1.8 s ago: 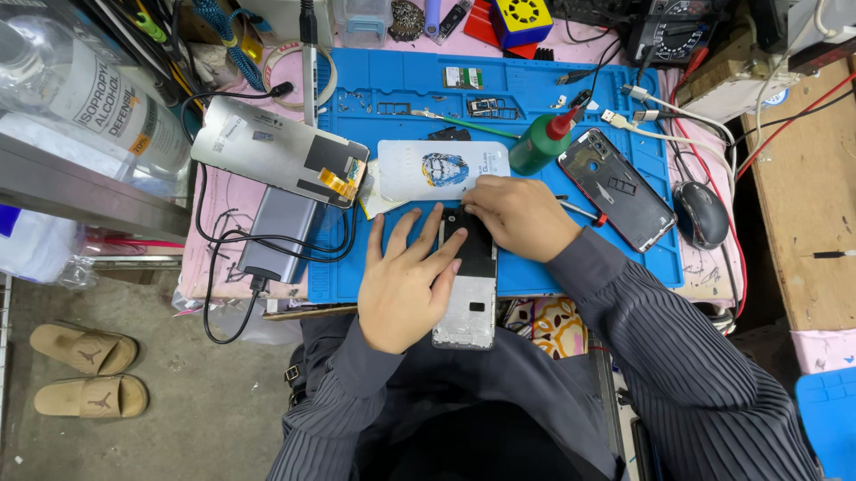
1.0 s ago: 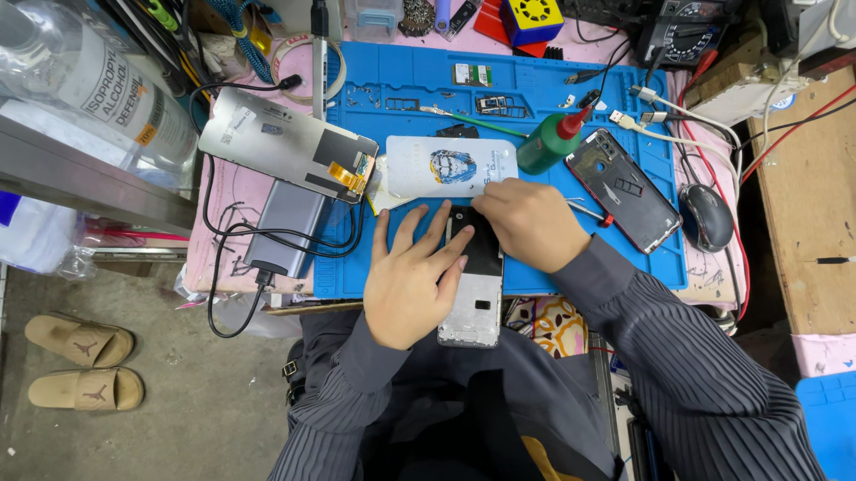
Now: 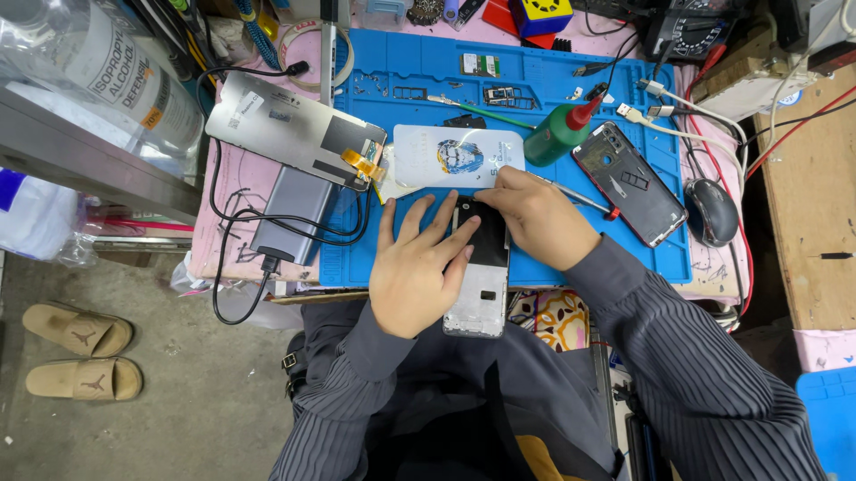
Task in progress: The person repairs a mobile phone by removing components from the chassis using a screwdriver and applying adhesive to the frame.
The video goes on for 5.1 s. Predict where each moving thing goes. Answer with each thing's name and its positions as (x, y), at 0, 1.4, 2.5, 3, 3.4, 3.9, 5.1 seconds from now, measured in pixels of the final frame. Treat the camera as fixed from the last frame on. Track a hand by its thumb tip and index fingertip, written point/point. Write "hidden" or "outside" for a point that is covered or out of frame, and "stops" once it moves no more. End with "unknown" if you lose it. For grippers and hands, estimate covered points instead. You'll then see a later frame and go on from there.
right hand: (503, 210)/(477, 196) (502, 207)/(479, 195) (489, 205)/(468, 193) (484, 197)/(471, 190) (477, 197)/(469, 193) stops

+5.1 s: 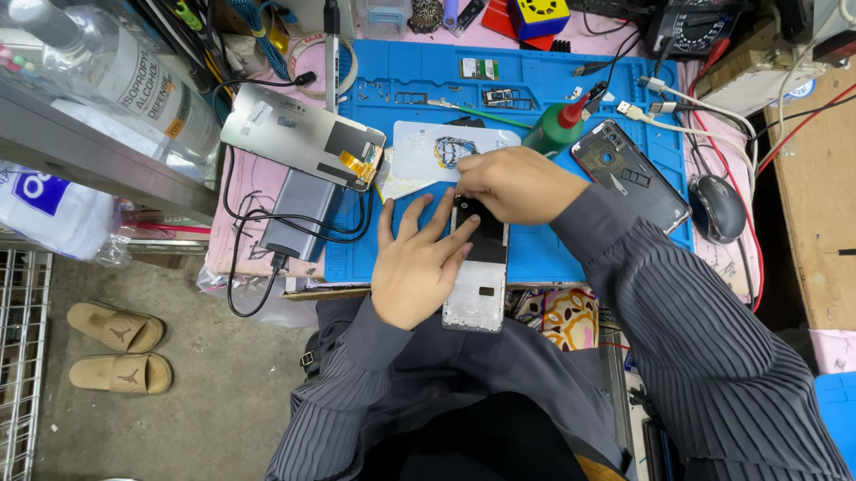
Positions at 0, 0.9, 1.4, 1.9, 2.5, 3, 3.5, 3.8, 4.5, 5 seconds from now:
small thin metal blade: hidden (479, 248) (487, 191) hidden hidden hidden hidden hidden hidden hidden
left hand: (464, 249)/(473, 220) (469, 256)/(469, 244) (442, 229)/(430, 198) (465, 232)/(450, 197) stops
right hand: (473, 197)/(463, 194) (494, 256)/(483, 245) (499, 204)/(491, 193) (500, 206)/(486, 193) (500, 208)/(483, 191) (495, 210)/(479, 192) (491, 212)/(477, 195) (494, 209)/(478, 194) (481, 212)/(466, 197) (479, 219)/(464, 203)

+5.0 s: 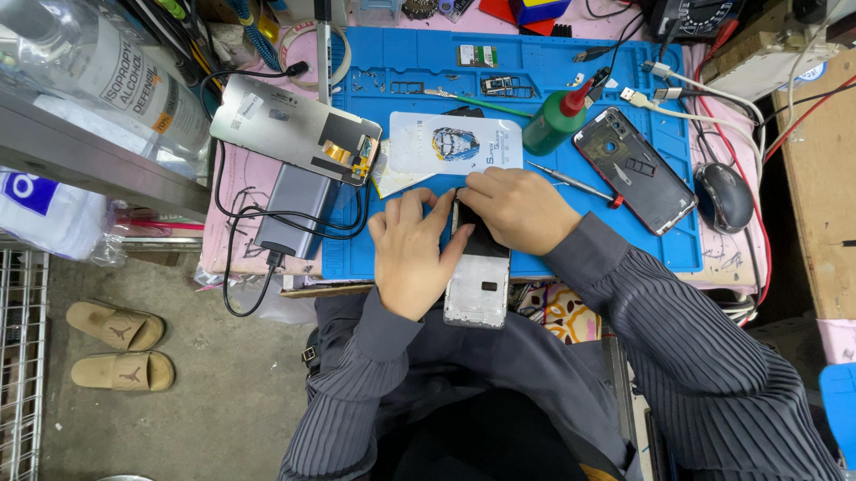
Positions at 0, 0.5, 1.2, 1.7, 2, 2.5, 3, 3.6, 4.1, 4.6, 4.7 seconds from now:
left hand: (467, 229)/(450, 189) (465, 231)/(451, 191) (455, 247)/(460, 236) (467, 225)/(454, 195) stops
right hand: (480, 212)/(464, 196) (478, 223)/(465, 211) (494, 248)/(490, 241) (481, 195)/(475, 188) (481, 197)/(475, 189) (479, 195)/(474, 187) (477, 203)/(471, 194) (478, 210)/(471, 199) (478, 200)/(471, 192) (481, 196)/(478, 193) (477, 203)/(475, 196)

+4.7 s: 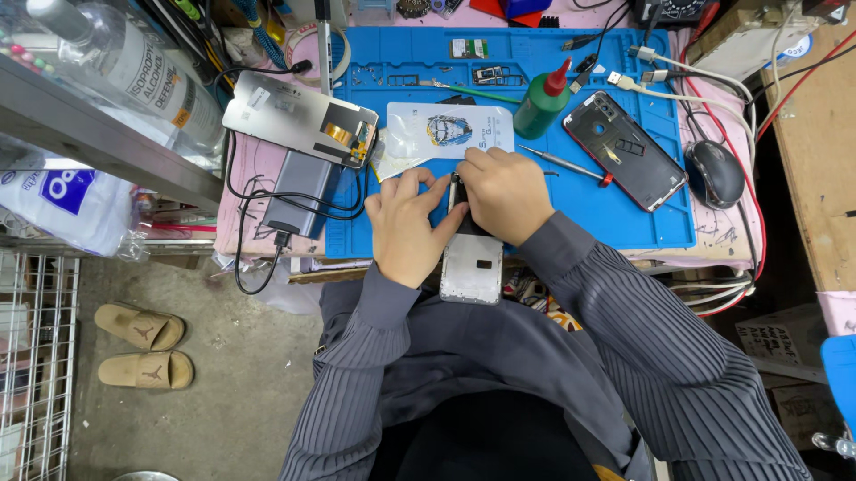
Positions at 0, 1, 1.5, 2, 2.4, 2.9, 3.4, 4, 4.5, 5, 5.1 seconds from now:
right hand: (471, 186)/(468, 179) (478, 177)/(474, 176) (475, 180)/(472, 175) (477, 183)/(472, 178) (471, 196)/(464, 185) (498, 179)/(493, 169) (486, 184)/(484, 178) (485, 191)/(479, 181) (474, 188)/(469, 181) (468, 183)/(460, 176) (466, 187)/(458, 178)

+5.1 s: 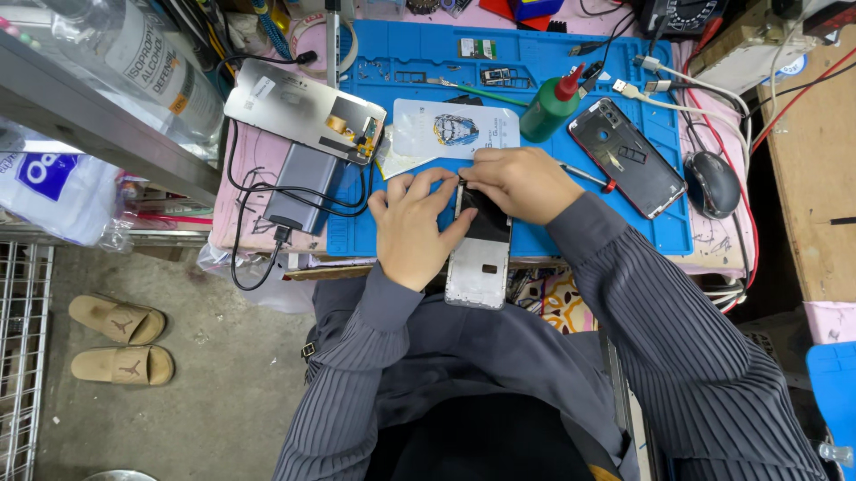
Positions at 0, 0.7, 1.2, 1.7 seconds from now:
left hand: (471, 213)/(454, 181) (459, 196)/(447, 191) (469, 210)/(456, 185) (471, 212)/(455, 189)
right hand: (476, 185)/(468, 176) (499, 184)/(494, 176) (488, 182)/(485, 177) (479, 183)/(476, 180)

